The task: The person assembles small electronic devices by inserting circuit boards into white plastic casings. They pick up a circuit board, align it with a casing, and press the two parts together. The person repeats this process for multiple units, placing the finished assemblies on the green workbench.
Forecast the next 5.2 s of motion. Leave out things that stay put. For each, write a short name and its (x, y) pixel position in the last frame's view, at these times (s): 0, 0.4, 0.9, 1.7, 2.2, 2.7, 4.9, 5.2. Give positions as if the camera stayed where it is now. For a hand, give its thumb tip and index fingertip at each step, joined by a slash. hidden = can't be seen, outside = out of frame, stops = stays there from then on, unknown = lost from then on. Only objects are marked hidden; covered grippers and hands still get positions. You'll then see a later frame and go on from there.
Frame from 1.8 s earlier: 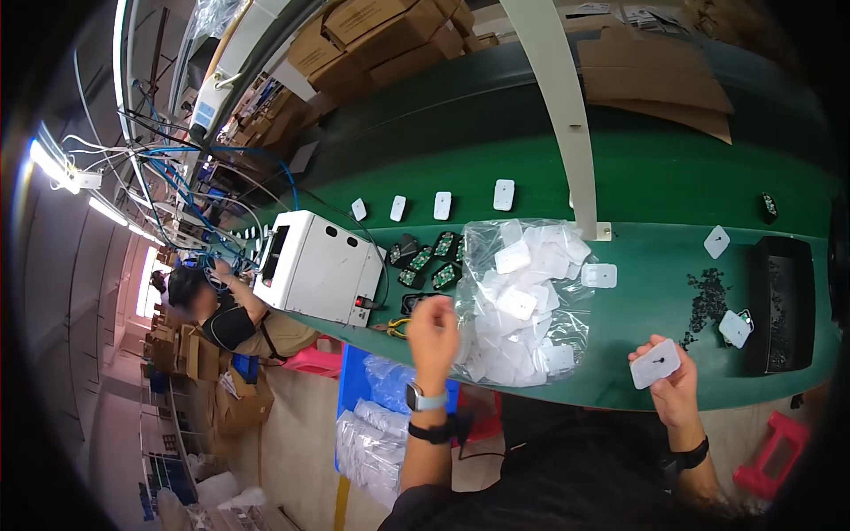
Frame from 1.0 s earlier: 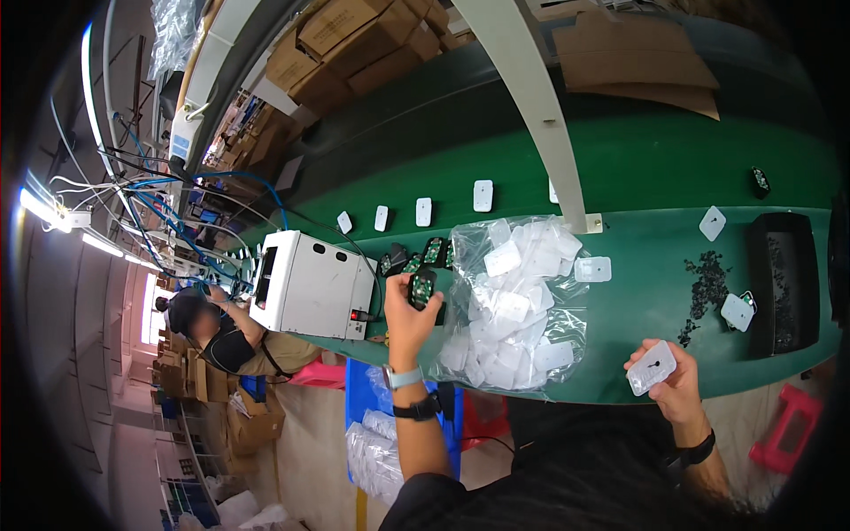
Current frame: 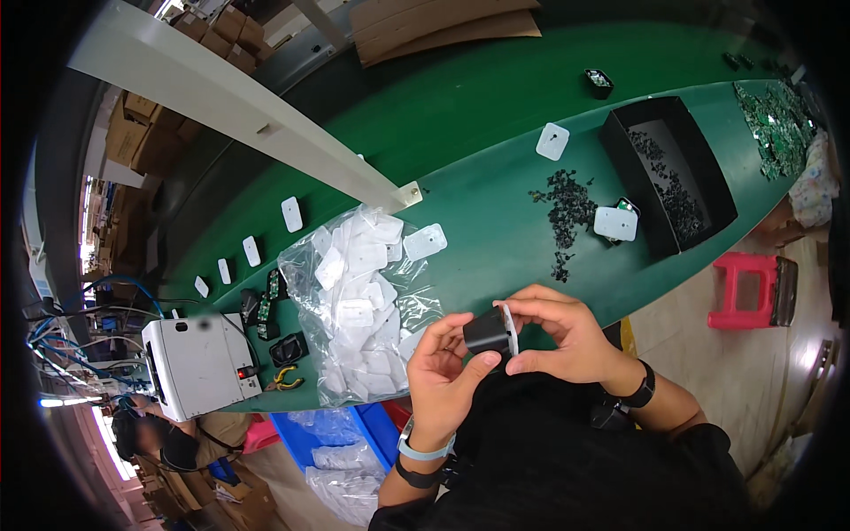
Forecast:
white plastic cover: (510, 331) (508, 327) (505, 331) (498, 327) (495, 335) (472, 172) (413, 142) (413, 142)
black casing with circuit board: (486, 333) (488, 332) (483, 332) (478, 323) (479, 321) (468, 177) hidden hidden
white plastic cover: (424, 242) (424, 242) (424, 242) (424, 242) (424, 242) (424, 242) (482, 313) (484, 317)
left hand: (495, 357)/(470, 312) (496, 354)/(473, 312) (493, 356)/(467, 314) (486, 343)/(456, 297) (486, 333)/(475, 299) (448, 320)/(437, 305) (486, 314)/(477, 294) (484, 315)/(475, 299)
right hand: (506, 371)/(496, 306) (506, 370)/(498, 306) (505, 375)/(495, 311) (499, 358)/(501, 296) (501, 346)/(479, 303) (463, 179)/(455, 156) (583, 274)/(586, 272) (574, 283)/(577, 278)

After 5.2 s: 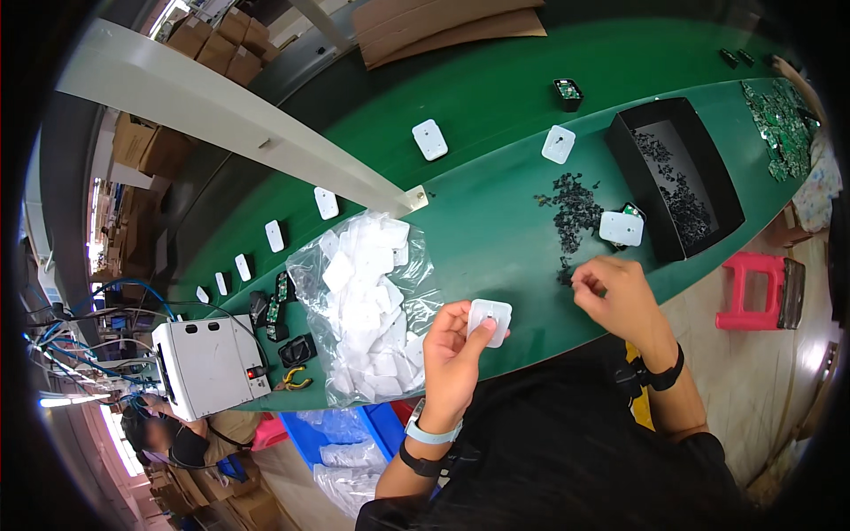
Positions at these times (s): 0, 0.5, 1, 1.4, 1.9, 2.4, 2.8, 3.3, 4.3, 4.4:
white plastic cover: (489, 323) (508, 309) (518, 315) (511, 321) (510, 333) (546, 306) (553, 311) (549, 325) (517, 341) (517, 342)
black casing with circuit board: (284, 287) (284, 287) (284, 287) (284, 287) (284, 287) (284, 287) (284, 287) (291, 282) (478, 359) (481, 358)
white plastic cover: (423, 347) (423, 347) (423, 347) (423, 347) (423, 347) (433, 345) (415, 321) stops
small black button: (572, 279) (524, 312) (522, 310) (518, 319) (512, 330) (550, 299) (556, 304) (552, 315) (517, 338) (517, 339)
left hand: (489, 320)/(481, 304) (510, 328)/(493, 295) (520, 336)/(505, 302) (507, 335)/(501, 306) (507, 334)/(517, 320) (438, 356)/(428, 330) (404, 334)/(392, 316) (292, 291)/(274, 290) (479, 376)/(446, 327) (483, 374)/(451, 325)
right hand: (580, 288)/(582, 283) (531, 318)/(541, 310) (530, 315)/(540, 308) (524, 310)/(525, 291) (511, 357)/(497, 310) (548, 335)/(524, 277) (550, 340)/(532, 280) (550, 354)/(529, 290) (516, 380)/(514, 311) (516, 380)/(514, 312)

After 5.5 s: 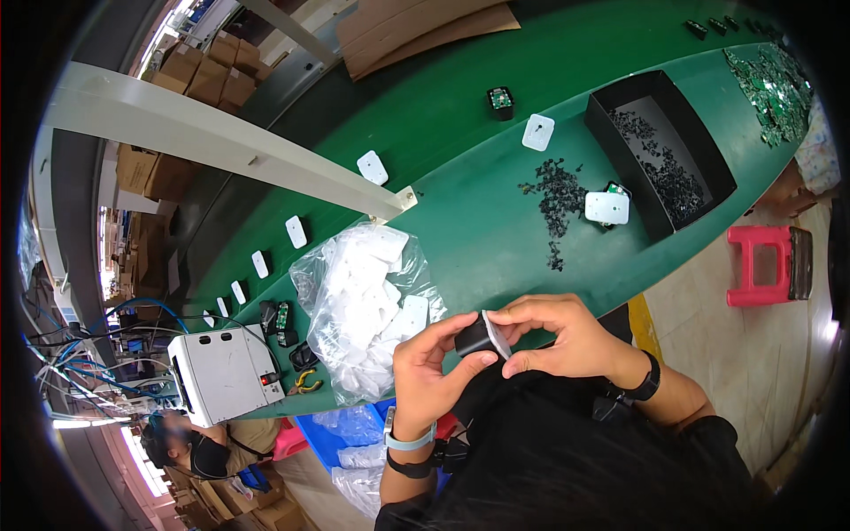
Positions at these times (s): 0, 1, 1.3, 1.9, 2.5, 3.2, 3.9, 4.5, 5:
white plastic cover: (497, 335) (486, 328) (477, 339) (461, 352) (432, 160) (390, 160) stops
black casing with circuit board: (473, 339) (472, 333) (452, 328) (438, 343) (437, 163) hidden hidden hidden hidden
white plastic cover: (413, 313) (413, 313) (413, 313) (413, 313) (413, 313) (421, 311) (463, 329) (492, 306) (466, 321)
small black button: hidden (482, 327) (469, 283) (447, 210) (429, 156) (388, 157) stops
small black button: hidden hidden hidden hidden hidden hidden hidden (534, 283) (474, 321)
left hand: (492, 356)/(473, 314) (476, 351)/(472, 326) (474, 360)/(457, 348) (449, 348)/(444, 344) (430, 332)/(425, 324) (426, 329)/(415, 317) (454, 330)/(434, 319) (484, 312)/(466, 279) (484, 334)/(446, 298)
right hand: (507, 373)/(488, 316) (501, 356)/(494, 328) (486, 346)/(480, 307) (484, 353)/(446, 336) (438, 165)/(433, 142) (561, 229)/(563, 222) (560, 251)/(562, 245) (543, 287)/(543, 279) (493, 321)/(495, 316)

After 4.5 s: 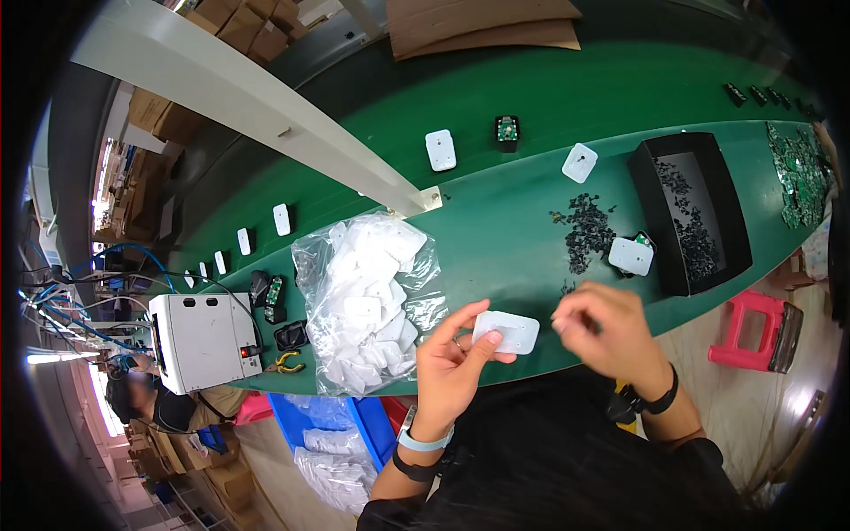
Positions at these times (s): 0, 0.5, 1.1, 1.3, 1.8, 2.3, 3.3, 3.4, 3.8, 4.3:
white plastic cover: (506, 332) (483, 352) (480, 361) (489, 363) (478, 325) (435, 307) (402, 334) (400, 333) (422, 340) (448, 360)
black casing with circuit board: (507, 133) (507, 133) (507, 133) (507, 133) (507, 133) (507, 133) (473, 138) (478, 134) (526, 289) (495, 411)
small black button: (554, 319) (493, 350) (483, 360) (494, 348) (488, 315) (441, 297) (410, 325) (409, 324) (433, 333) (461, 354)
left hand: (496, 336)/(484, 298) (497, 362)/(466, 319) (488, 371)/(466, 328) (489, 372)/(462, 322) (481, 333)/(476, 300) (433, 308)/(432, 284) (403, 338)/(403, 314) (401, 339)/(400, 312) (424, 349)/(423, 313) (453, 367)/(452, 332)
right hand: (561, 324)/(564, 317) (511, 353)/(517, 350) (497, 354)/(490, 334) (501, 355)/(479, 317) (489, 319)/(493, 291) outside (477, 146)/(499, 120) (486, 138)/(500, 120) (561, 303)/(568, 257) (532, 420)/(492, 375)

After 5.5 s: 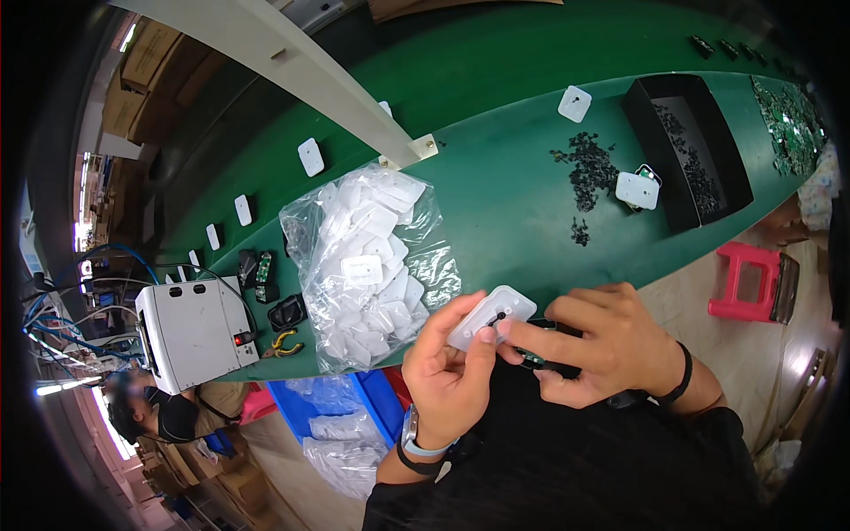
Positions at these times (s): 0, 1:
black casing with circuit board: (547, 348) (559, 336)

